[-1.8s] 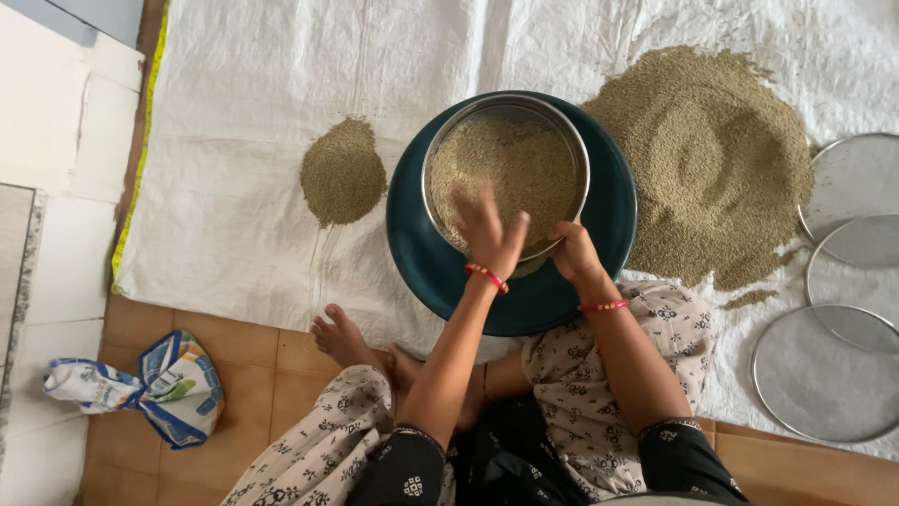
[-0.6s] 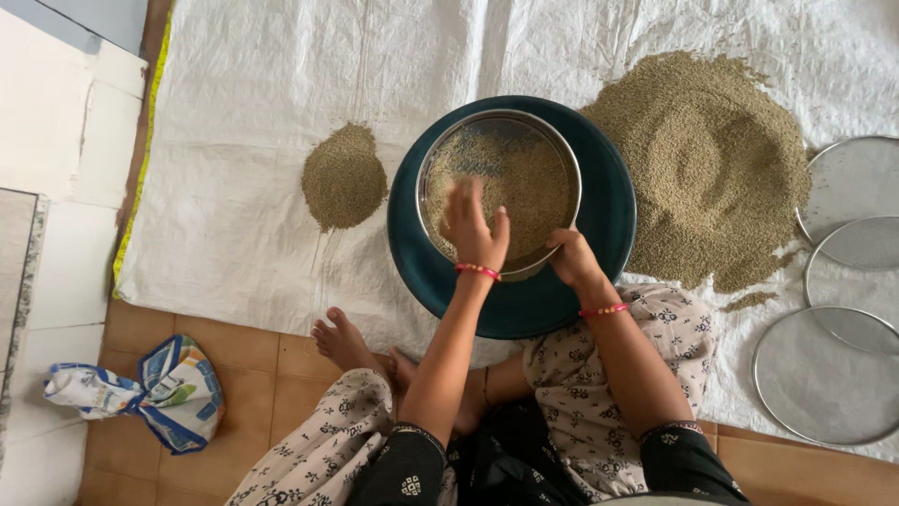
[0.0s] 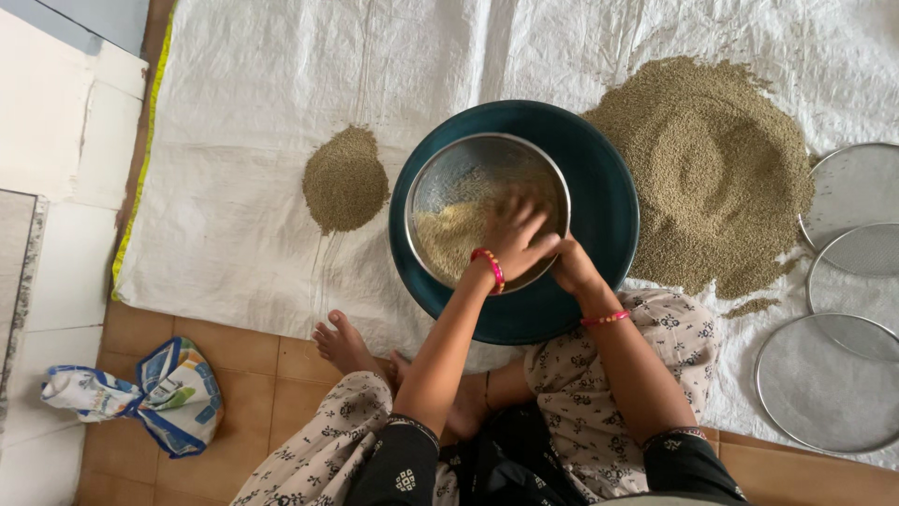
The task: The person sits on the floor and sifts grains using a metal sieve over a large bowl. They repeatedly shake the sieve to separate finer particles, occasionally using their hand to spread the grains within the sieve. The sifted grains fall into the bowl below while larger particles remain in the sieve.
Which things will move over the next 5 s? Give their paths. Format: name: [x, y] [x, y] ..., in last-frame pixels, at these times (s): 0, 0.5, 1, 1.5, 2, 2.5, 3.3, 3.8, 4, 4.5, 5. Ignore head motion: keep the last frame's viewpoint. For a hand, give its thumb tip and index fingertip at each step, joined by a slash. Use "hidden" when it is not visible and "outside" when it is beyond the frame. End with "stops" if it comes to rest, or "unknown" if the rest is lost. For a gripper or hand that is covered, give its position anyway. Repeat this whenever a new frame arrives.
round steel sieve: [487, 212] [526, 175] [514, 181] [496, 193] [514, 188] [537, 172] [534, 174] [530, 180] [509, 202] [515, 194] [535, 174]
left hand: [558, 238]/[546, 203] [453, 212]/[438, 184] [400, 219]/[399, 194] [396, 223]/[395, 199] [393, 224]/[394, 202] [397, 227]/[399, 204] [395, 227]/[398, 207] [393, 234]/[396, 214] stops
right hand: [546, 245]/[536, 214] [555, 232]/[534, 219] [550, 233]/[533, 225] [551, 236]/[531, 230] [562, 232]/[544, 227] [574, 228]/[559, 220] [568, 230]/[558, 214] [569, 233]/[553, 228] [567, 235]/[554, 234] [563, 233]/[550, 225] [569, 225]/[556, 216]

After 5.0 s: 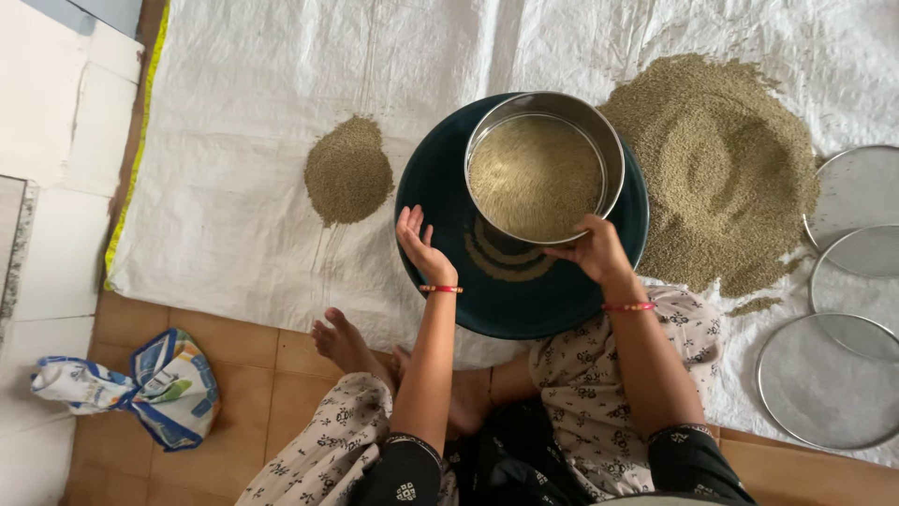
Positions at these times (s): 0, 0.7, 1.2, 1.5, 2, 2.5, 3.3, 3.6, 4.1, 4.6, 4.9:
round steel sieve: [544, 169] [502, 211] [507, 212] [509, 211] [512, 214] [513, 217] [511, 220] [511, 220] [520, 201] [516, 199] [513, 201]
left hand: [404, 228]/[407, 208] [421, 213]/[435, 202] [412, 224]/[434, 203] [411, 225]/[439, 208] [416, 224]/[444, 220] [420, 229]/[454, 213] [419, 232]/[449, 215] [420, 233]/[450, 217] [425, 218]/[425, 200] [498, 236]/[494, 221] [499, 234]/[493, 222]
right hand: [578, 221]/[563, 212] [562, 245]/[549, 245] [569, 248]/[556, 247] [570, 249]/[556, 240] [576, 249]/[559, 240] [578, 251]/[565, 248] [577, 253]/[566, 250] [576, 253]/[561, 248] [577, 246]/[562, 222] [571, 245]/[575, 201] [568, 246]/[572, 204]

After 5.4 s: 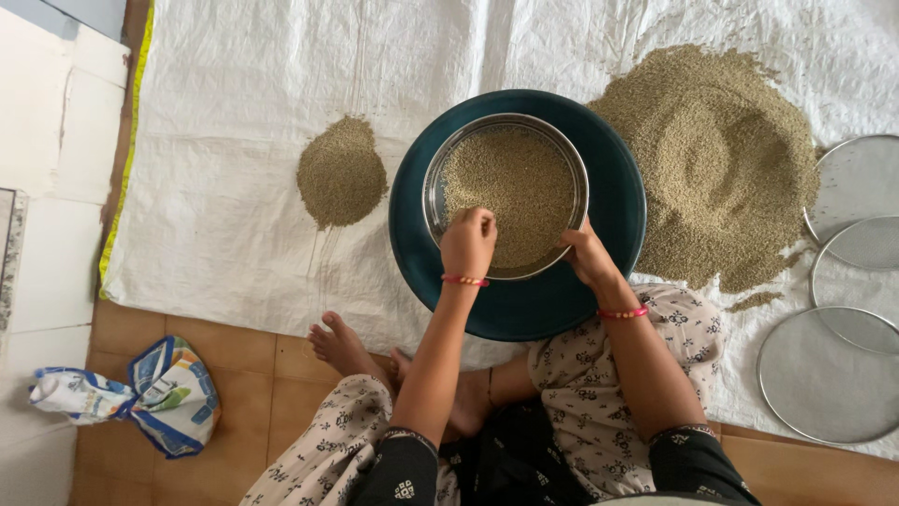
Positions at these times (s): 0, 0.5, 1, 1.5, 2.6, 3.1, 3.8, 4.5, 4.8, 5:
round steel sieve: [506, 195] [508, 194] [507, 196] [500, 202] [509, 193] [500, 202] [500, 197] [499, 202] [491, 210] [489, 215]
left hand: [492, 219]/[488, 216] [477, 218]/[482, 209] [483, 218]/[487, 206] [485, 242]/[479, 231] [478, 218]/[475, 214] [476, 244]/[470, 231] [490, 222]/[491, 217] [497, 226]/[498, 218] [505, 218]/[495, 211] [508, 200]/[503, 189]

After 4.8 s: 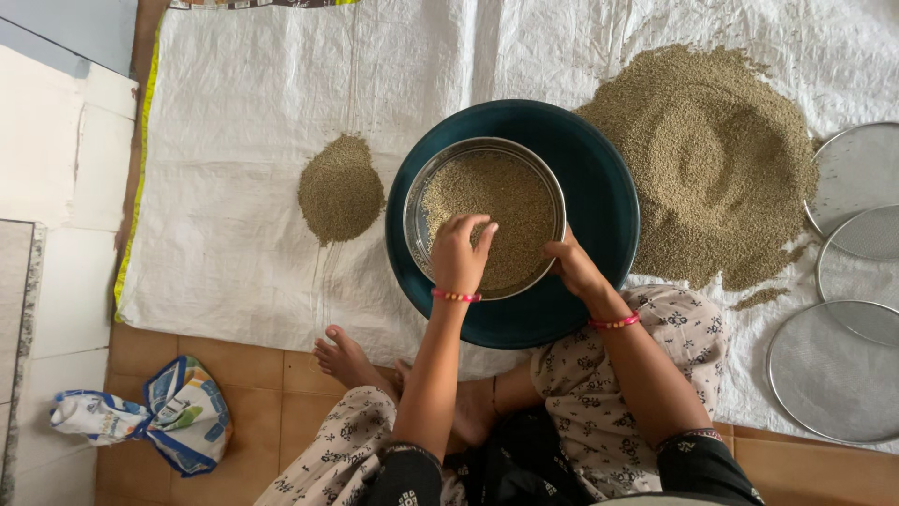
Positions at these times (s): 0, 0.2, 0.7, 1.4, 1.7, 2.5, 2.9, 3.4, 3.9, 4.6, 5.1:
round steel sieve: [485, 218] [482, 224] [476, 230] [482, 223] [486, 221] [485, 221] [483, 222] [483, 223] [477, 236] [510, 198] [527, 180]
left hand: [496, 225]/[486, 219] [499, 208]/[494, 197] [492, 202]/[487, 191] [486, 202]/[488, 199] [486, 215]/[497, 210] [493, 222]/[502, 219] [493, 225]/[500, 221] [488, 218]/[487, 214] [518, 219]/[491, 192] [414, 217]/[417, 205] [388, 238]/[384, 220]
right hand: [545, 251]/[549, 210] [543, 254]/[547, 209] [539, 256]/[539, 218] [545, 254]/[548, 212] [547, 250]/[549, 215] [545, 249]/[547, 217] [544, 251]/[545, 220] [544, 251]/[546, 218] [538, 261]/[534, 224] [565, 234]/[552, 225] [571, 228]/[554, 223]

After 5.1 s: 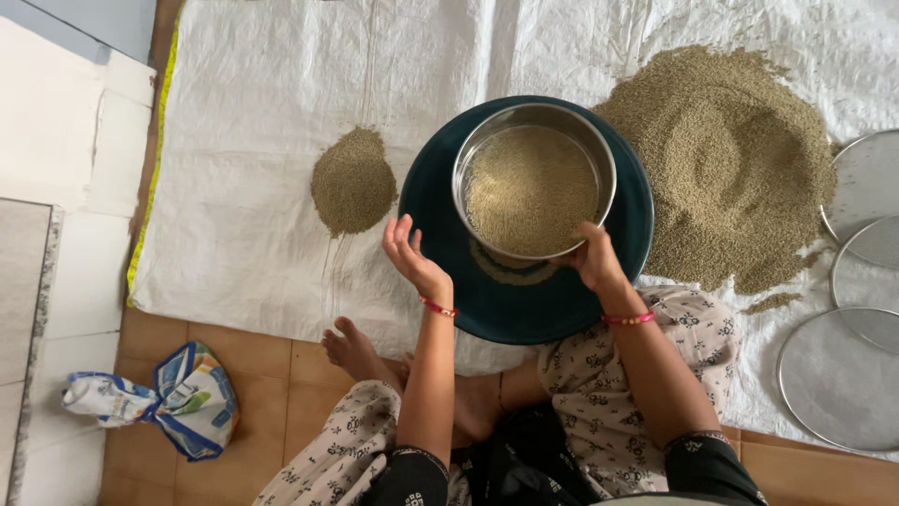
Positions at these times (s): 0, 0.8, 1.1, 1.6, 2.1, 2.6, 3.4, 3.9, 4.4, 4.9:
round steel sieve: [534, 181] [503, 209] [528, 185] [501, 216] [520, 199] [529, 187] [510, 202] [505, 208] [520, 189] [404, 161]
left hand: [396, 236]/[392, 219] [392, 248]/[386, 224] [390, 250]/[383, 224] [388, 250]/[387, 225] [389, 251]/[388, 229] [391, 248]/[389, 227] [407, 239]/[413, 218] [424, 232]/[420, 207] [472, 248]/[468, 233] [399, 239]/[393, 226]
right hand: [577, 229]/[560, 225] [556, 246]/[546, 230] [566, 238]/[549, 230] [563, 247]/[548, 245] [571, 240]/[556, 230] [565, 240]/[555, 228] [561, 247]/[564, 207] [564, 251]/[549, 230] [569, 236]/[556, 211] [583, 205]/[565, 192]

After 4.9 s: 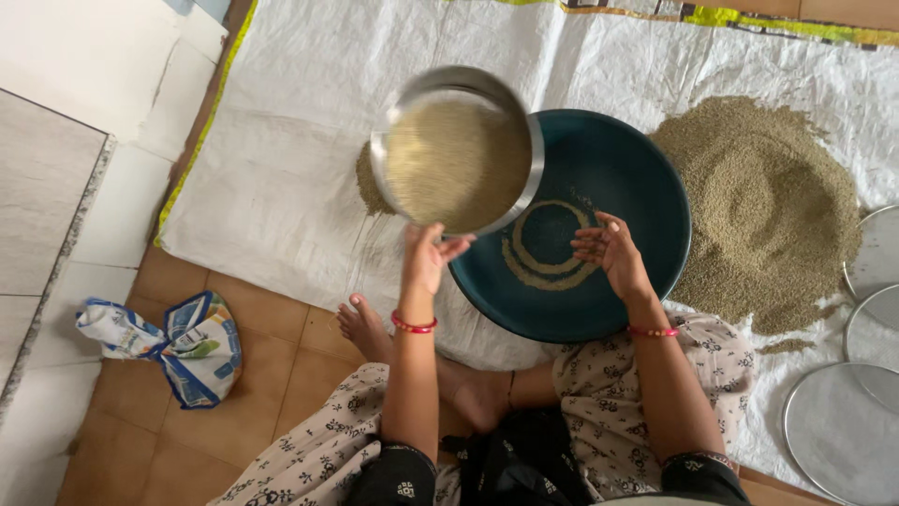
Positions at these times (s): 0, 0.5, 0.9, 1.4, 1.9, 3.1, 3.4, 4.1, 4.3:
round steel sieve: [457, 153] [330, 170] [319, 161] [346, 157] [416, 144] [844, 189] [811, 187] [857, 210] [843, 214]
left hand: [438, 223]/[432, 213] [366, 218]/[332, 225] [363, 213]/[325, 217] [372, 221]/[327, 212] [434, 230]/[395, 218] [466, 243]/[428, 219] stops
right hand: [616, 224]/[598, 213] [617, 228]/[601, 219] [614, 225]/[599, 217] [612, 226]/[600, 217] [607, 230]/[596, 212] [769, 250]/[842, 251] [752, 255]/[820, 246] [790, 258]/[832, 277] [782, 257]/[821, 275]

